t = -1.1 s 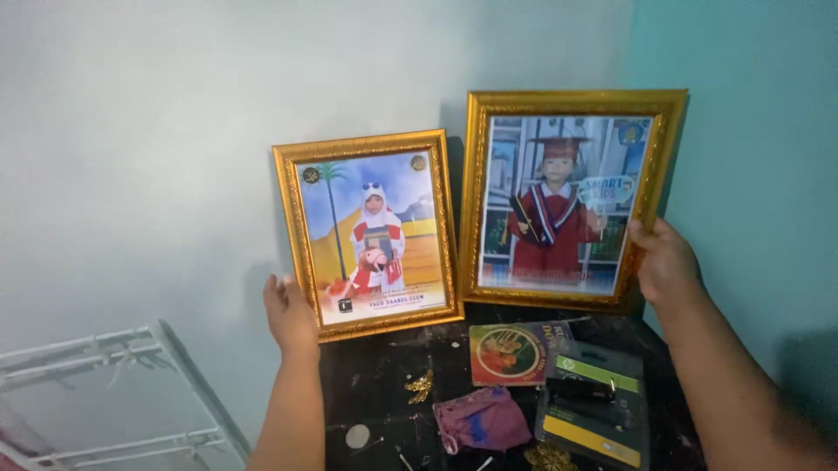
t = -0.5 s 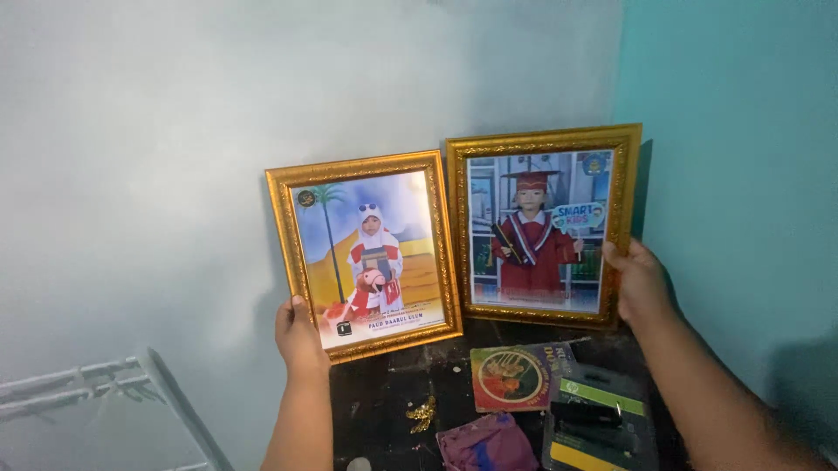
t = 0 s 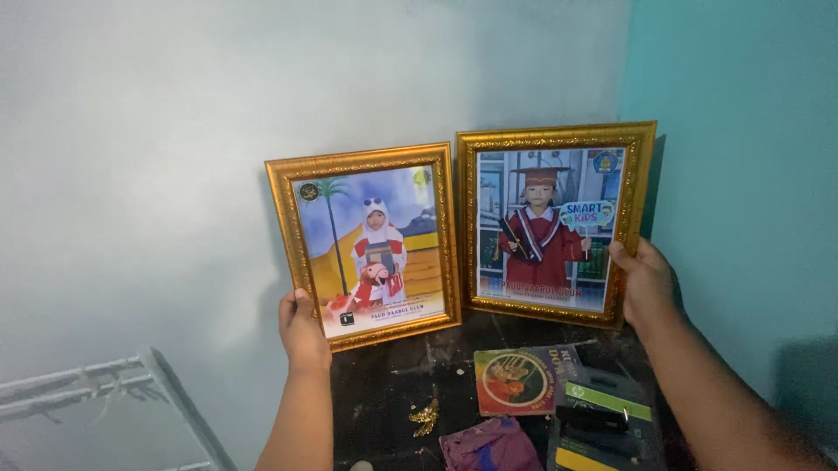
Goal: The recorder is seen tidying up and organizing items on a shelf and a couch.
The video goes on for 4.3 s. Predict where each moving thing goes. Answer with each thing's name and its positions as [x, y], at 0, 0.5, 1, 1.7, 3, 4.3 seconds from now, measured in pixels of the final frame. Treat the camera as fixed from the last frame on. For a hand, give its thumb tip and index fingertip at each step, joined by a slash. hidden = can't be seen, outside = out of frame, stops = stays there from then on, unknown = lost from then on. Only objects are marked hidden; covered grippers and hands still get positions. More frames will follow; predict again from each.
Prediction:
gold-framed photo of child in white hijab: [365, 246] [373, 256] stops
gold-framed graduation photo: [550, 224] [537, 233] [535, 234] [541, 234] [541, 238] [523, 242]
left hand: [300, 292]/[307, 292] [307, 302]/[313, 300] [309, 304]/[310, 301] [312, 305]/[311, 301] [314, 297]/[313, 298] [323, 299]/[321, 299]
right hand: [612, 243]/[609, 231] [601, 259]/[599, 248] [593, 279]/[596, 256] [599, 282]/[607, 266] [553, 331]/[542, 309] [567, 315]/[574, 309]

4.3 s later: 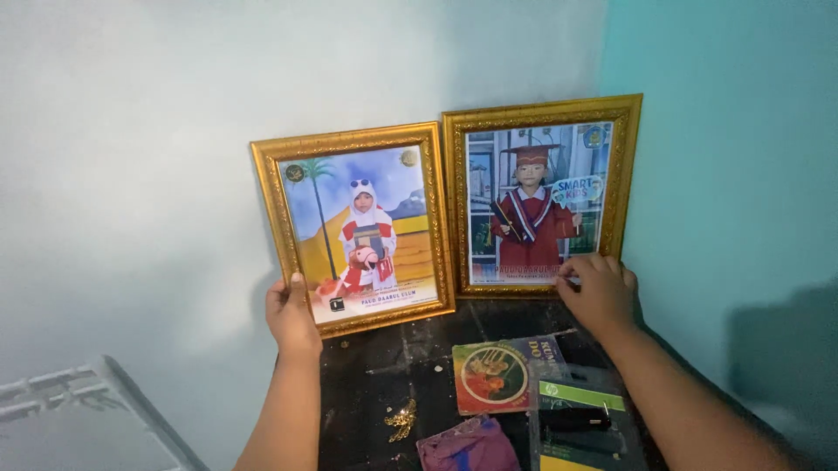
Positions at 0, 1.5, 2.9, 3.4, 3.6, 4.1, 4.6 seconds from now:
gold-framed photo of child in white hijab: [356, 229] [336, 219] stops
small colorful prayer book: [508, 374] [508, 374] [555, 321] [559, 369] [558, 367] [567, 368] [567, 368]
left hand: [296, 277]/[294, 277] [300, 261]/[268, 256] [412, 297]/[400, 295] [427, 332]/[414, 325] [429, 337]/[414, 332] [433, 337]/[422, 328] [424, 325]/[410, 321]
right hand: [559, 282]/[566, 276] [595, 238]/[602, 218] [551, 289]/[536, 274] [558, 379]/[536, 333] [560, 381]/[536, 327] [559, 355]/[549, 305] [593, 280]/[597, 280]

